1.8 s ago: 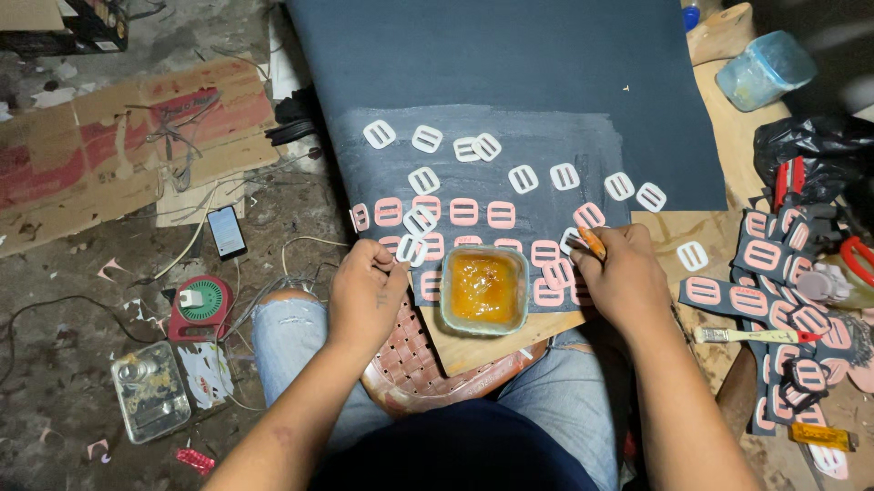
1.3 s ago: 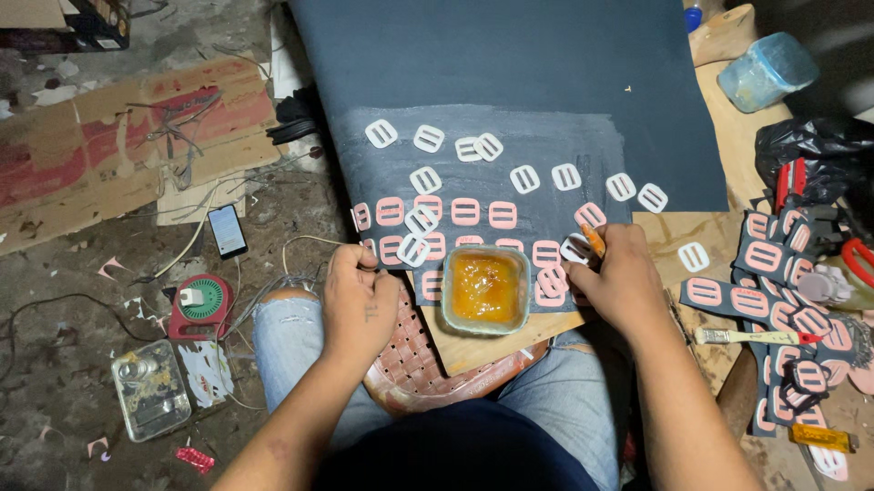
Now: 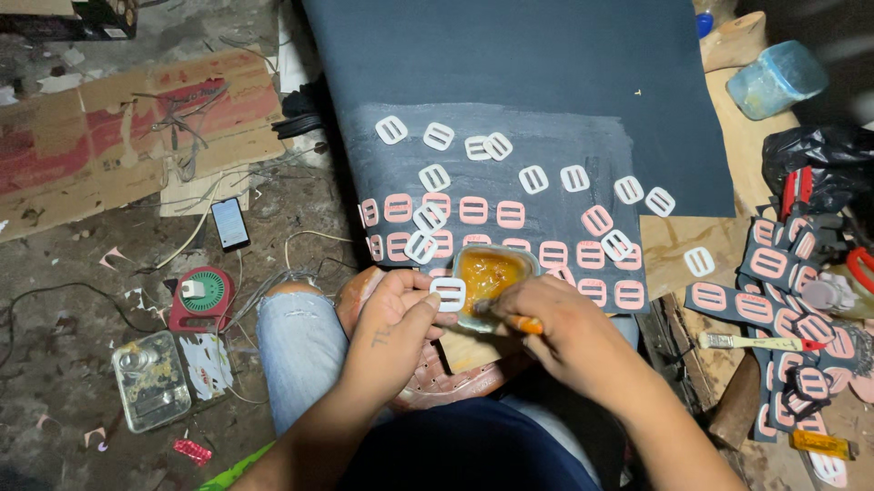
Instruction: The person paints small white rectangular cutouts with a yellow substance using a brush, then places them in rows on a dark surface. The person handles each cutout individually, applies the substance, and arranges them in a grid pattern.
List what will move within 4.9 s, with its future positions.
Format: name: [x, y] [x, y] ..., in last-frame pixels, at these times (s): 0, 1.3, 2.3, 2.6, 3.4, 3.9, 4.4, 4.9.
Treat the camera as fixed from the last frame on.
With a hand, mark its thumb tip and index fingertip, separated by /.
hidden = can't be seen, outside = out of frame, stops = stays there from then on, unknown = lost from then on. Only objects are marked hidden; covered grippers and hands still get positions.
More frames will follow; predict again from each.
orange-handled brush: [511, 318] [541, 345] [575, 331] [668, 302] [620, 258] [568, 276] [525, 365] [519, 292]
white slotted buckle cutout: [447, 295] [469, 286] [462, 276] [402, 200] [397, 175] stops
white and pink slotted buckle cutout: [560, 276] [560, 276] [560, 276] [560, 276] [560, 276] [557, 284] [490, 321] [455, 302]
left hand: [434, 296]/[435, 285] [453, 296]/[463, 276] [437, 283]/[447, 270] [385, 205]/[384, 190] [356, 185]/[348, 151] [393, 266]/[381, 240] [468, 318]/[479, 290] [441, 309]/[447, 286]
right hand: [520, 338]/[505, 315] [511, 342]/[520, 328] [540, 319]/[550, 309] [640, 282]/[637, 286] [619, 275]/[625, 251] [544, 299]/[574, 277] [510, 349]/[493, 321] [534, 310]/[501, 280]

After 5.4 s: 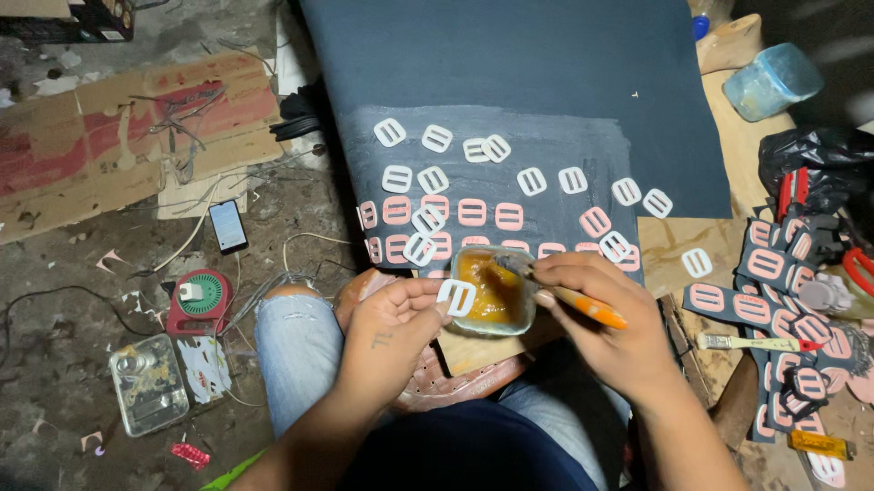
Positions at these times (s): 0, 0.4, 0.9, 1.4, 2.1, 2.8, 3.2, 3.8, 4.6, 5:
orange-handled brush: [563, 293] [560, 318] [538, 339] [539, 351] [547, 363] [642, 259] [629, 249] [649, 280] [511, 300] [539, 295]
white and pink slotted buckle cutout: [456, 297] [469, 289] [473, 278] [465, 276] [464, 251] [473, 178] [465, 179] [473, 185] stops
white slotted buckle cutout: [615, 247] [615, 247] [615, 247] [615, 247] [615, 247] [615, 247] [612, 247] [596, 254] [450, 334] [452, 320]
left hand: [444, 309]/[452, 288] [454, 303]/[462, 282] [454, 295]/[460, 272] [443, 285]/[452, 268] [440, 258]/[446, 244] [454, 176]/[459, 164] [449, 176]/[454, 173] [462, 171]/[463, 156] [440, 337]/[456, 327] [439, 323]/[454, 313]
right hand: [544, 301]/[545, 278] [536, 325]/[537, 311] [511, 342]/[517, 326] [514, 348]/[523, 332] [521, 361]/[527, 346] [634, 266]/[639, 245] [605, 257]/[626, 252] [601, 273]/[606, 263] [518, 316]/[497, 285] [528, 312]/[531, 286]

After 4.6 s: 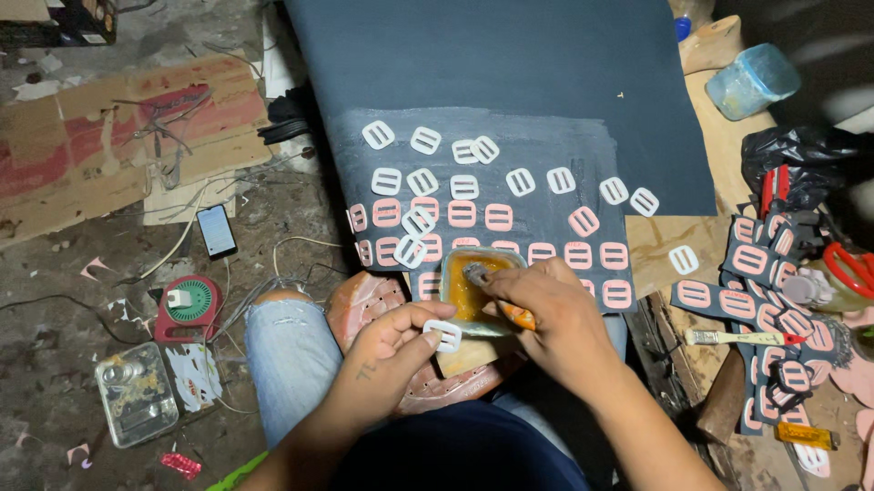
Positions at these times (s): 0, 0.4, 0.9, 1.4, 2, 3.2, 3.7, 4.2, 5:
orange-handled brush: [503, 300] [531, 295] [538, 338] [531, 341] [534, 346] [579, 327] [509, 304] [530, 342] [560, 324]
white slotted buckle cutout: [442, 336] [444, 321] [461, 301] [469, 287] [468, 286] [464, 281] [442, 282] [458, 280] [467, 299]
left hand: [433, 338]/[449, 328] [432, 325]/[447, 314] [452, 314]/[465, 298] [451, 317]/[464, 292] [449, 306]/[460, 290] [440, 293]/[453, 282] [421, 293]/[431, 285] [439, 298]/[445, 282] [450, 307]/[459, 299]
right hand: [510, 316]/[489, 286] [520, 312]/[522, 286] [519, 343]/[528, 329] [510, 345]/[517, 327] [512, 343]/[522, 330] [554, 331]/[557, 317] [494, 315]/[506, 298] [514, 351]/[519, 335] [544, 338]/[545, 326]

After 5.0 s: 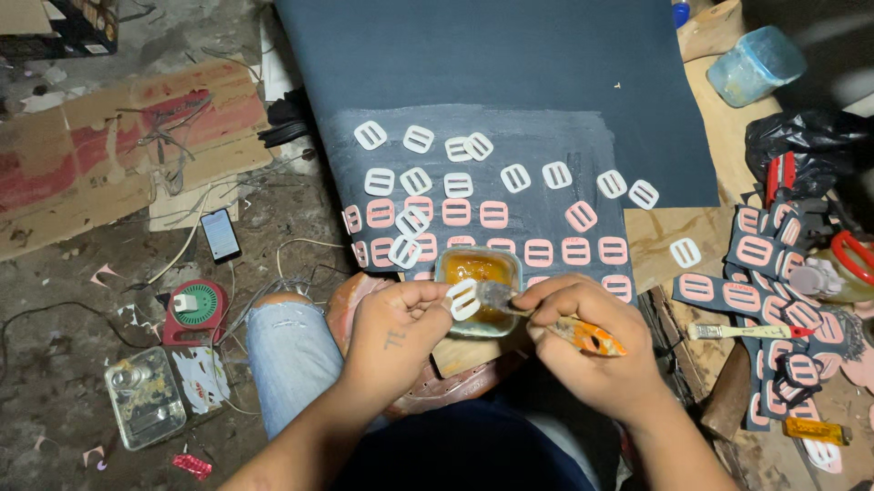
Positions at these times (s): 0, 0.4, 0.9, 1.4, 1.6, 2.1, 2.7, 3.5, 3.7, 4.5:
orange-handled brush: [557, 322] [557, 326] [649, 254] [593, 226] [591, 215] [596, 242] [578, 265] [594, 303] [538, 338] [507, 315]
white slotted buckle cutout: [463, 299] [460, 283] [443, 206] [468, 213] [468, 214] [459, 212] [469, 214] [460, 206] stops
white and pink slotted buckle cutout: [580, 215] [580, 215] [580, 215] [580, 215] [581, 215] [575, 232] [557, 247] [552, 259] [477, 296] [443, 317]
left hand: [448, 306]/[457, 297] [444, 293]/[454, 280] [429, 211]/[429, 193] [455, 205]/[460, 198] [452, 203]/[453, 197] [446, 208]/[452, 197] [455, 215]/[454, 202] [455, 242]/[455, 233] [456, 294]/[465, 265] [431, 317]/[439, 304]
right hand: [541, 336]/[542, 325] [540, 336]/[550, 323] [630, 263]/[629, 245] [584, 232]/[596, 216] [578, 226]/[598, 212] [577, 248]/[576, 236] [552, 267]/[570, 247] [564, 285]/[561, 271] [512, 329]/[498, 300] [515, 338]/[499, 311]

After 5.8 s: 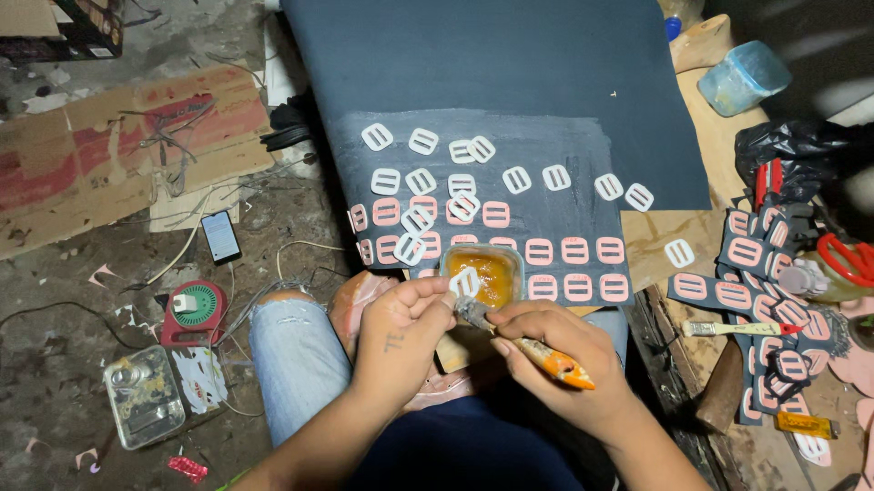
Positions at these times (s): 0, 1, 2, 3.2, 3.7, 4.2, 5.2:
orange-handled brush: [526, 345] [533, 354] [505, 321] [558, 304] [537, 304] [551, 307] [727, 317]
white and pink slotted buckle cutout: [464, 284] [450, 279] [436, 281] [453, 279] [466, 285] [457, 280] [529, 215]
left hand: [447, 302]/[452, 286] [429, 284]/[438, 277] [416, 287]/[421, 281] [432, 292]/[437, 279] [448, 300]/[461, 282] [437, 284]/[439, 268] [505, 214]/[508, 207]
right hand: [504, 347]/[508, 335] [506, 354]/[510, 341] [498, 333]/[487, 317] [540, 314]/[545, 296] [523, 317]/[525, 297] [532, 316]/[537, 299] [748, 313]/[726, 303]

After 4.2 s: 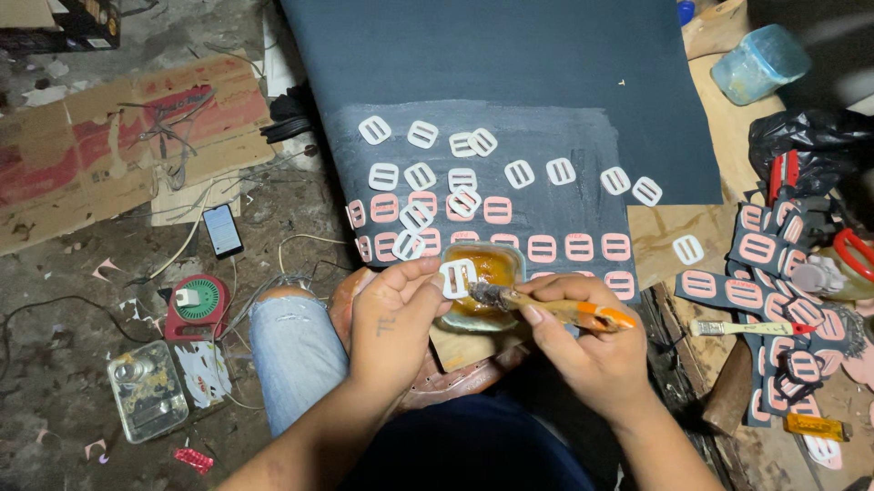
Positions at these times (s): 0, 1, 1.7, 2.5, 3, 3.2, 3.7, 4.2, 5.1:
orange-handled brush: [553, 307] [742, 313] [750, 334] [654, 326] [628, 323] [625, 325] [617, 316] [592, 287] [455, 64]
square plastic tub of yellow glue: [482, 284] [482, 284] [482, 284] [446, 271] [292, 290] [295, 284] [312, 200] [393, 43] [400, 49]
white and pink slotted buckle cutout: [457, 278] [532, 212] [548, 214] stops
left hand: [437, 282]/[440, 265] [507, 210]/[511, 202] [505, 203]/[512, 177] [459, 327]/[380, 246] [334, 325]/[222, 284] [325, 321]/[228, 279] [355, 246]/[239, 186] [415, 90]/outside [369, 272]/[359, 255]
right hand: [533, 317]/[539, 299] [758, 313]/[735, 302] [766, 321]/[740, 317] [690, 321]/[652, 298] [668, 312]/[629, 304] [665, 311]/[626, 306] [666, 310]/[621, 304] [632, 290]/[621, 279] [536, 119]/[541, 111]

